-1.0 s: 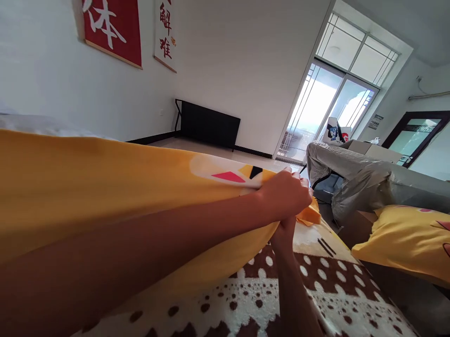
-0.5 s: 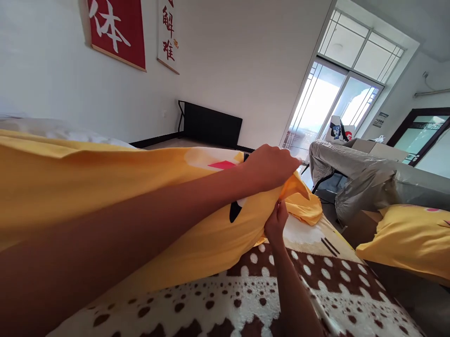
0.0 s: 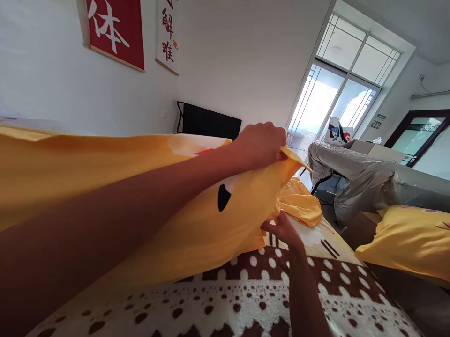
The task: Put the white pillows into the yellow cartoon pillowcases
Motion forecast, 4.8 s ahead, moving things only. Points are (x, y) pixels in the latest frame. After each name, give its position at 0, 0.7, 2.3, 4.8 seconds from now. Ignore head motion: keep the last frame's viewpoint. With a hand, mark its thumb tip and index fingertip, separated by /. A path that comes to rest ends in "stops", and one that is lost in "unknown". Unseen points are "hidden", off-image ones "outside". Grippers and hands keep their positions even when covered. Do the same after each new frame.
white pillow in yellow cartoon pillowcase: (141, 211) (117, 211) (106, 259) outside

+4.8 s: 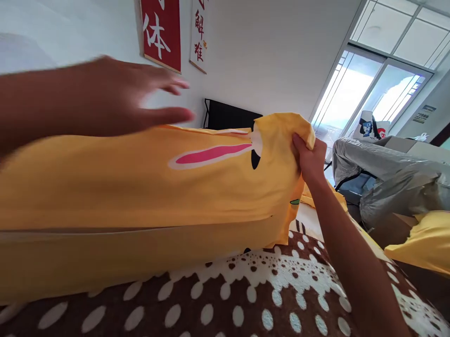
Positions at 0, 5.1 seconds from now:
white pillow in yellow cartoon pillowcase: (151, 206) (198, 197)
left hand: (198, 116)/(196, 86) (227, 151)/(219, 147)
right hand: (296, 138)/(297, 147) (277, 207)/(271, 208)

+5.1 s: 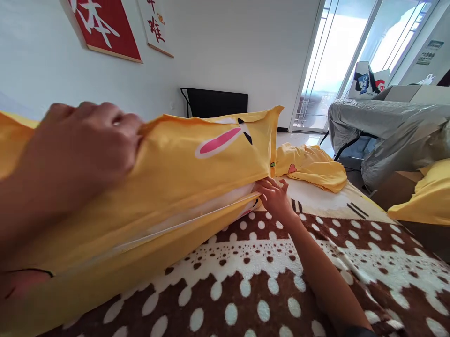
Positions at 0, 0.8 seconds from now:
white pillow in yellow cartoon pillowcase: (148, 206) (129, 201)
left hand: (156, 141)/(157, 137) (257, 211)/(264, 211)
right hand: (263, 193)/(256, 195) (266, 218)/(267, 225)

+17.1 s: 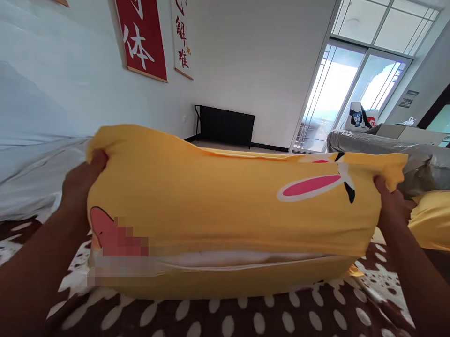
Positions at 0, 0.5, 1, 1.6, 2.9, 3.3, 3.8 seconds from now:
white pillow in yellow cartoon pillowcase: (232, 220) (242, 221) (240, 231) (236, 247) (236, 207) (244, 204) (244, 196)

